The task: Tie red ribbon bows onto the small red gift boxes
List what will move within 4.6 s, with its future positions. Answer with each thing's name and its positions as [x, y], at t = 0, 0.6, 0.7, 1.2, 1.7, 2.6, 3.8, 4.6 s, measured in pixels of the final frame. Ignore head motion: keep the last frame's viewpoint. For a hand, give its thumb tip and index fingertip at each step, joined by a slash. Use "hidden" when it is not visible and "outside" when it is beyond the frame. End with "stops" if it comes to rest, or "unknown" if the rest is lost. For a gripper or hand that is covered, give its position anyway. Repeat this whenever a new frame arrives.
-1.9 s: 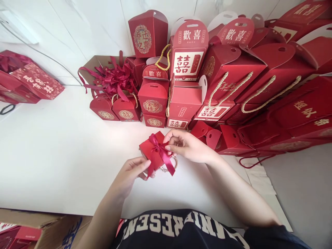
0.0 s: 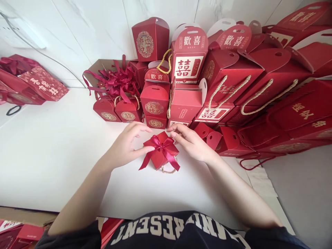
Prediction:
left hand: [153, 147]/[153, 133] [159, 153]/[153, 146] [159, 153]/[150, 149] [157, 148]/[151, 150] [151, 139]/[145, 147] [162, 150]/[154, 147] [154, 138]/[145, 147] [159, 154]/[150, 147]
right hand: [172, 133]/[167, 134] [166, 145]/[170, 150] [166, 144]/[171, 152] [166, 143]/[176, 150] [167, 140]/[177, 147] [165, 138]/[176, 143] [173, 161]/[186, 169] [163, 148]/[171, 156]

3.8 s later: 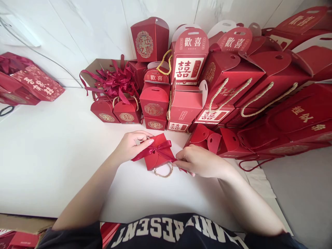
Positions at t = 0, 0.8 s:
left hand: [153, 140]/[145, 149] [159, 156]/[150, 149]
right hand: [173, 164]/[187, 172] [163, 151]/[171, 158]

